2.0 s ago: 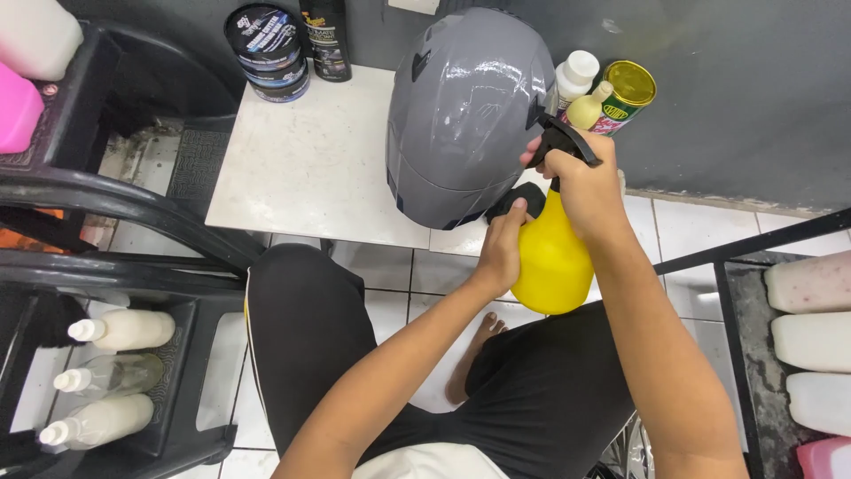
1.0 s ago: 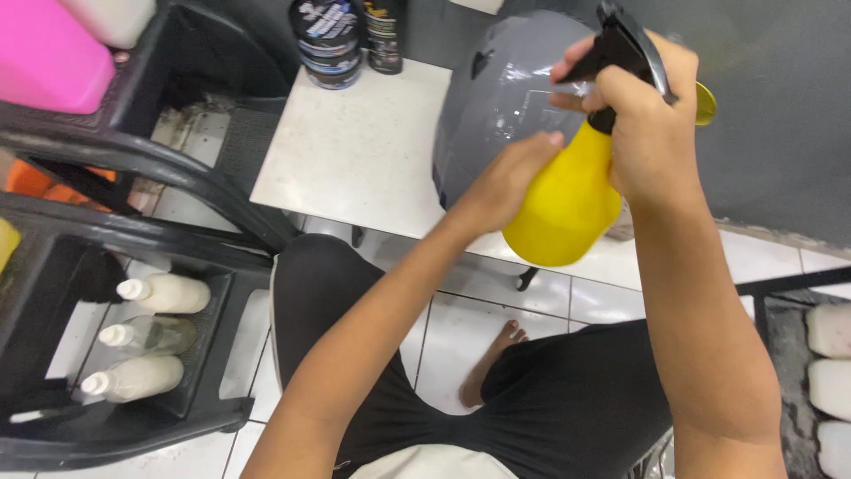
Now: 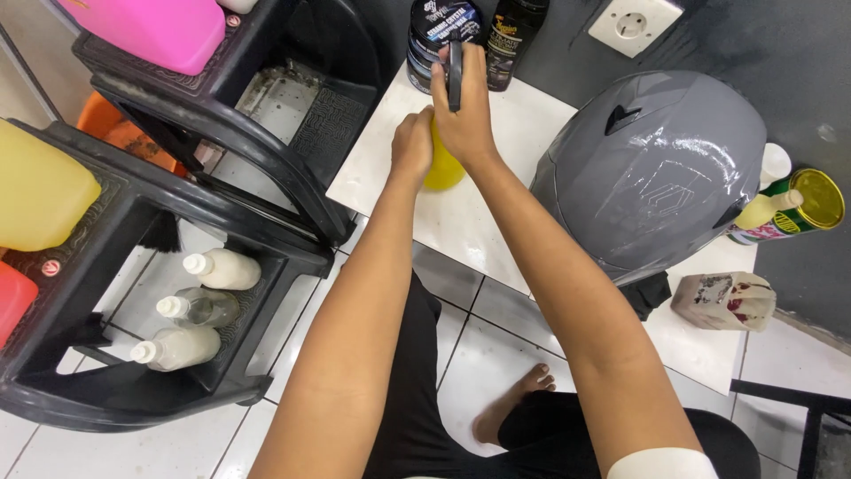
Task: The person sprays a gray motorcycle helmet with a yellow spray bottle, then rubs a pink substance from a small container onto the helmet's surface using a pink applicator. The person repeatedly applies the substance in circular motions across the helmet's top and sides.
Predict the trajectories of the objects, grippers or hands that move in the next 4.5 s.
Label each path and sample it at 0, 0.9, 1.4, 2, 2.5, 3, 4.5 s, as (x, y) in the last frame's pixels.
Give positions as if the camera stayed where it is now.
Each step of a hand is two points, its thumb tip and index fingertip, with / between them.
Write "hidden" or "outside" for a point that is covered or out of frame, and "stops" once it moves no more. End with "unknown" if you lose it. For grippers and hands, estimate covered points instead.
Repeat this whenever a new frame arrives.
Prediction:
yellow spray bottle: (444, 153) (484, 162) stops
left hand: (427, 108)/(437, 124) (505, 101)/(507, 104) (807, 283)/(813, 280) (718, 331)/(754, 267) (716, 333)/(746, 289) (704, 327)/(737, 292) (697, 318)/(739, 294)
right hand: (439, 64)/(439, 58) (492, 144)/(490, 107) (739, 278)/(730, 281) (715, 303)/(709, 293) (718, 308)/(709, 301) (704, 311)/(695, 303) (702, 313)/(694, 308)

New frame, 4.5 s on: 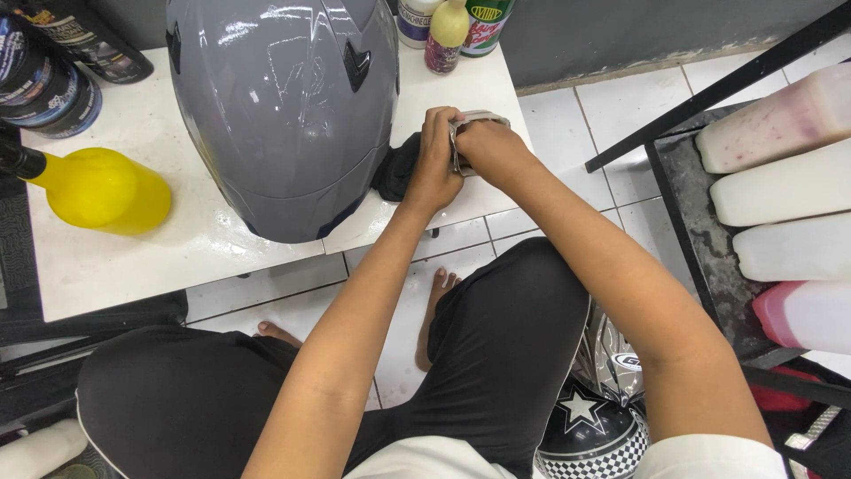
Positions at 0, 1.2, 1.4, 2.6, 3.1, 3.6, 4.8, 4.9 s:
left hand: (463, 164)/(464, 122) (471, 170)/(462, 117) (473, 174)/(462, 120) (470, 179)/(461, 124) stops

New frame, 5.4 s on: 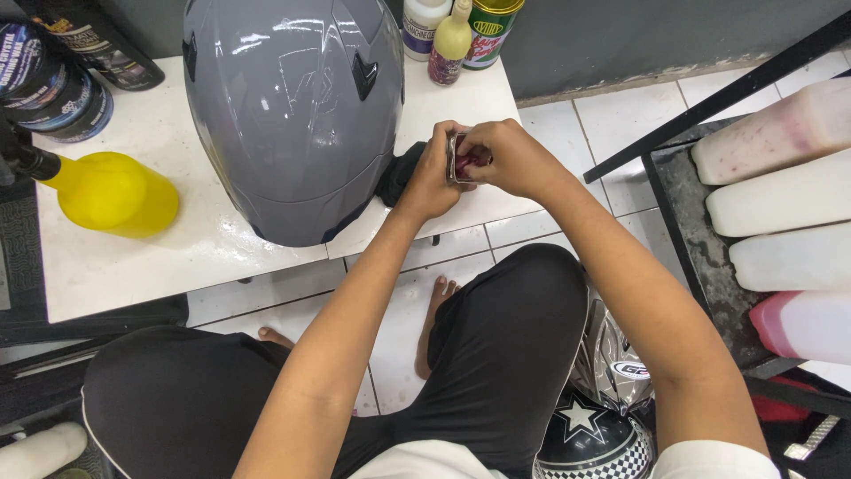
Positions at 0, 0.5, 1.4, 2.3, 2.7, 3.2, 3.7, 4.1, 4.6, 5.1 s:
small stained plastic container: (463, 158) (467, 156) (474, 150) (442, 146) stops
pink applicator: (472, 160) (475, 158) (479, 145) (270, 50) (251, 76) (230, 112) (246, 31) (233, 57) (230, 146) (218, 81)
left hand: (475, 188)/(463, 135) (476, 187)/(466, 134) (475, 178)/(454, 112) (310, 185)/(173, 79) (304, 185)/(171, 83) (309, 217)/(182, 123) (306, 214)/(179, 123) (305, 214)/(178, 124) (301, 211)/(198, 173) (302, 234)/(193, 170)
right hand: (467, 174)/(459, 160) (473, 168)/(466, 152) (485, 142)/(483, 118) (274, 65)/(265, 42) (250, 92)/(245, 69) (225, 125)/(230, 116) (237, 31)/(244, 30) (235, 65)/(233, 62) (234, 154)/(237, 158) (219, 88)/(229, 92)

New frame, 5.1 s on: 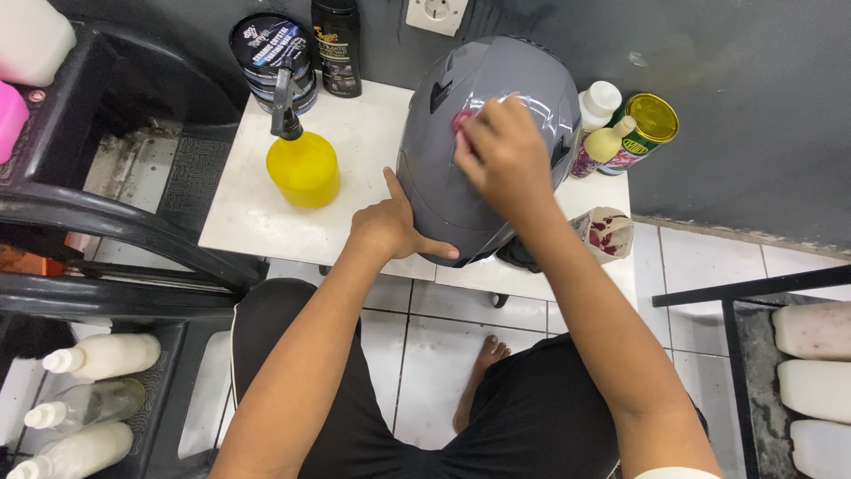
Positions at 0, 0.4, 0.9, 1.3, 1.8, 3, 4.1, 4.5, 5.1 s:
pink applicator: (463, 122) (466, 93) (457, 112) (440, 125) (427, 158) (428, 147) (419, 180) (436, 166) (457, 147)
left hand: (456, 256)/(384, 174) (457, 258)/(384, 168) (455, 261)/(393, 193) (454, 260)/(393, 192) (449, 262)/(391, 186) (449, 260)/(390, 184) (447, 259)/(389, 184) (446, 254)/(388, 183) (455, 259)/(384, 177)
right hand: (461, 127)/(465, 132) (466, 94)/(472, 90) (454, 103)/(469, 122) (436, 127)/(455, 138) (423, 153)/(437, 161) (427, 144)/(440, 152) (426, 184)/(437, 189) (440, 172)/(440, 172) (458, 156)/(459, 150)

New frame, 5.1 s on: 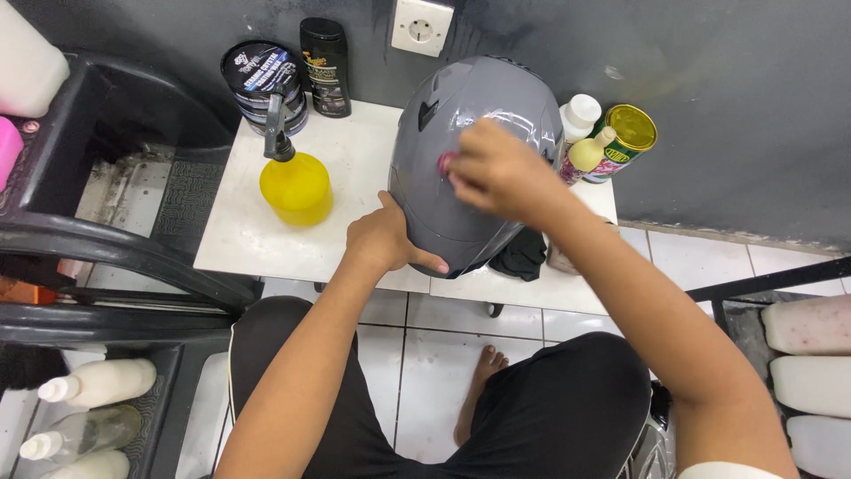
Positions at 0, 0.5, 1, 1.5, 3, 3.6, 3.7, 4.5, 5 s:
pink applicator: (447, 164) (471, 100) (441, 180) (457, 166) (451, 169) (464, 164) (461, 176) (539, 125) (495, 164)
right hand: (448, 172)/(449, 167) (468, 102)/(477, 111) (442, 185)/(454, 196) (456, 173)/(460, 181) (454, 176)/(453, 178) (468, 170)/(465, 175) (464, 182)/(459, 186) (539, 128)/(539, 135) (491, 174)/(495, 176)

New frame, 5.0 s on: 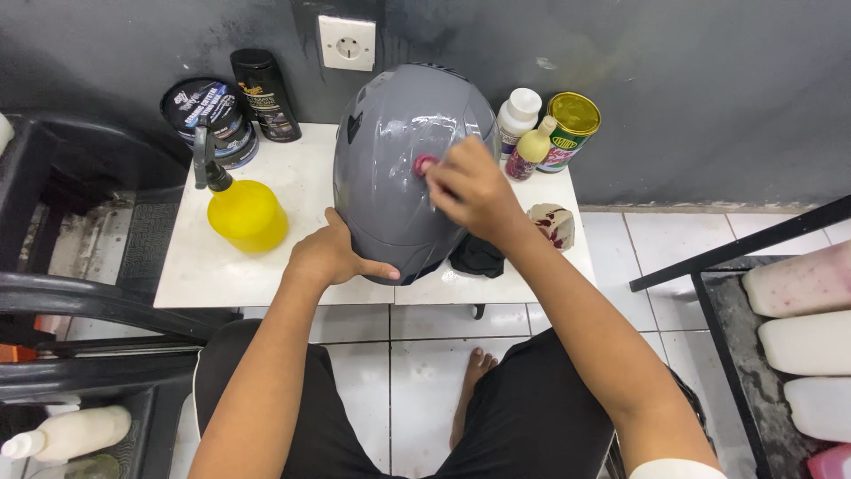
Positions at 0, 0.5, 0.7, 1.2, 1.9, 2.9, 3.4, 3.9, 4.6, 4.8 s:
pink applicator: (424, 165) (431, 136) (409, 167) (429, 139) (394, 190) (400, 193) (410, 144) (395, 191) (418, 186) (440, 153)
right hand: (422, 175)/(426, 177) (436, 143)/(437, 149) (413, 176)/(412, 180) (434, 146)/(431, 143) (400, 187)/(403, 196) (407, 200)/(402, 201) (412, 149)/(413, 156) (398, 200)/(392, 200) (428, 191)/(415, 193) (444, 165)/(441, 160)

